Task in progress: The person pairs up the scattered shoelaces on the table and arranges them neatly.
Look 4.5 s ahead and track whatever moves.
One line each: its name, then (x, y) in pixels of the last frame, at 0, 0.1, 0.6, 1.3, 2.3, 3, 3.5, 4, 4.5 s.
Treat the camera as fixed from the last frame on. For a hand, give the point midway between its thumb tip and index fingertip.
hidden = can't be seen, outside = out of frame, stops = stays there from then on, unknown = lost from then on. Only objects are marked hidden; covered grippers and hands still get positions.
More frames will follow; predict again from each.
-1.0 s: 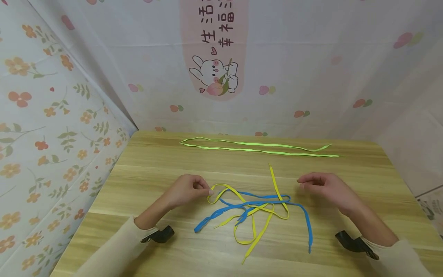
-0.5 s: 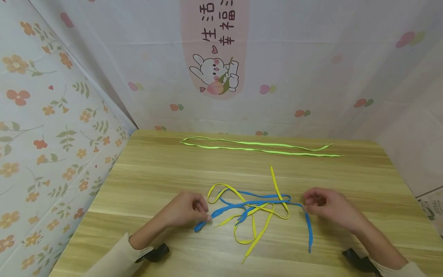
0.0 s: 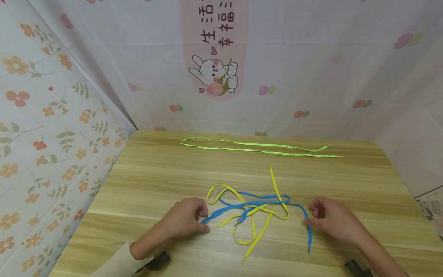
blue shoelace: (251, 203) (251, 203) (251, 203) (253, 203) (254, 207) (258, 209) stops
left hand: (209, 226) (209, 226) (205, 223) (203, 215) (190, 206) (184, 201) (179, 200) (176, 200) (174, 201)
right hand: (310, 217) (311, 221) (315, 231) (321, 229) (336, 224) (348, 219) (353, 220) (358, 220) (358, 219)

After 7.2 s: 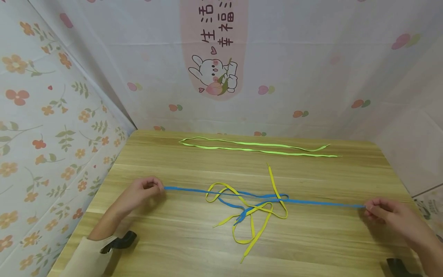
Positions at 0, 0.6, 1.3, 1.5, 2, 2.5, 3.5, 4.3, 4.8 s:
blue shoelace: (262, 198) (263, 187) (265, 174) (264, 172) (265, 165) (266, 159) (264, 152) (260, 158) (259, 156)
left hand: (163, 190) (162, 180) (166, 167) (166, 164) (168, 159) (167, 153) (175, 145) (183, 150) (183, 150)
right hand: (371, 206) (375, 200) (376, 185) (376, 183) (377, 177) (380, 172) (364, 158) (348, 160) (341, 159)

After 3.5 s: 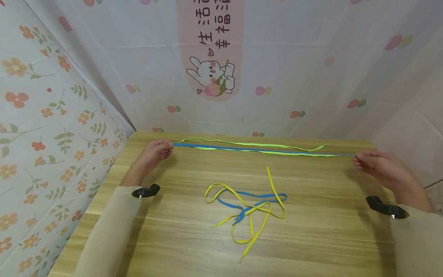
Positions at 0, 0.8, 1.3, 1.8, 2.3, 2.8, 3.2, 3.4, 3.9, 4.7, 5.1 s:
left hand: (174, 146) (182, 151) (182, 151) (181, 152) (175, 152) (191, 166) (199, 173) (204, 176) (212, 186) (235, 204) (242, 207)
right hand: (361, 157) (345, 159) (338, 158) (340, 159) (338, 162) (326, 169) (317, 178) (309, 183) (295, 190) (264, 207) (255, 211)

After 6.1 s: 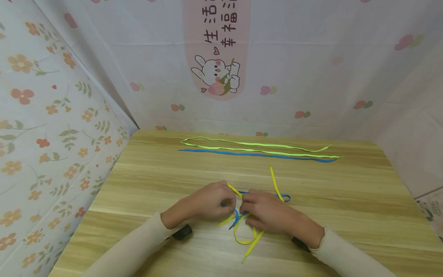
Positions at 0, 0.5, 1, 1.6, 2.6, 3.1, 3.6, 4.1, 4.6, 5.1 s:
blue shoelace: (245, 192) (244, 194) (249, 193) (256, 191) (264, 191) (269, 175) (272, 173) (271, 169) (270, 166) (269, 163)
yellow shoelace: (239, 195) (239, 195) (239, 195) (259, 194) stops
left hand: (233, 210) (231, 205) (225, 200) (210, 186) (190, 175) (182, 168) (180, 167) (179, 164) (179, 159) (176, 159)
right hand: (246, 217) (247, 218) (263, 202) (307, 172) (361, 168) (376, 172) (382, 174) (375, 171) (371, 168) (373, 167)

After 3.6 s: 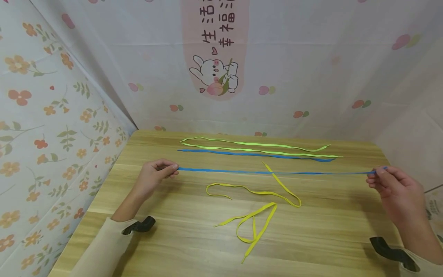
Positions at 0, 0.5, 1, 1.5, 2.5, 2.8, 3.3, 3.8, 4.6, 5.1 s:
blue shoelace: (270, 173) (269, 169) (268, 166) (267, 163) (266, 155) (266, 155) (265, 155) (263, 156) (261, 158) (260, 159)
left hand: (179, 167) (178, 164) (178, 160) (175, 159) (172, 149) (174, 149) (176, 149) (178, 151) (183, 153) (184, 154)
right hand: (380, 173) (374, 170) (370, 167) (371, 166) (370, 160) (369, 159) (361, 159) (350, 159) (343, 159) (341, 159)

